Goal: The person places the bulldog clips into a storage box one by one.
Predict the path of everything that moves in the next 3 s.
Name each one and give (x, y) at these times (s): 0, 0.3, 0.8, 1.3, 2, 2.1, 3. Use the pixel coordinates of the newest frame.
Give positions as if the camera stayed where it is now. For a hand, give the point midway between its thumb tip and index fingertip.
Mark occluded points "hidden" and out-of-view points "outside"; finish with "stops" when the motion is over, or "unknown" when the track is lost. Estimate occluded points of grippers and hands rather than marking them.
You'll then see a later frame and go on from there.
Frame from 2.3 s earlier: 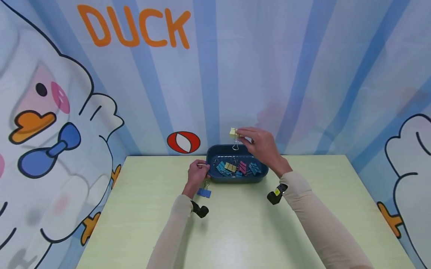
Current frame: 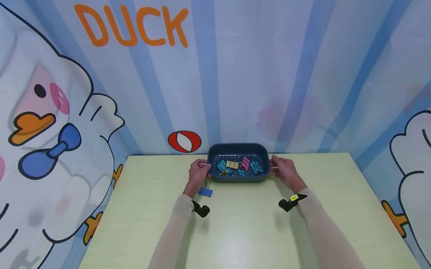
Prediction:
left hand: (209, 161) (209, 161) (209, 161) (209, 161) (207, 186) (207, 187) (205, 182)

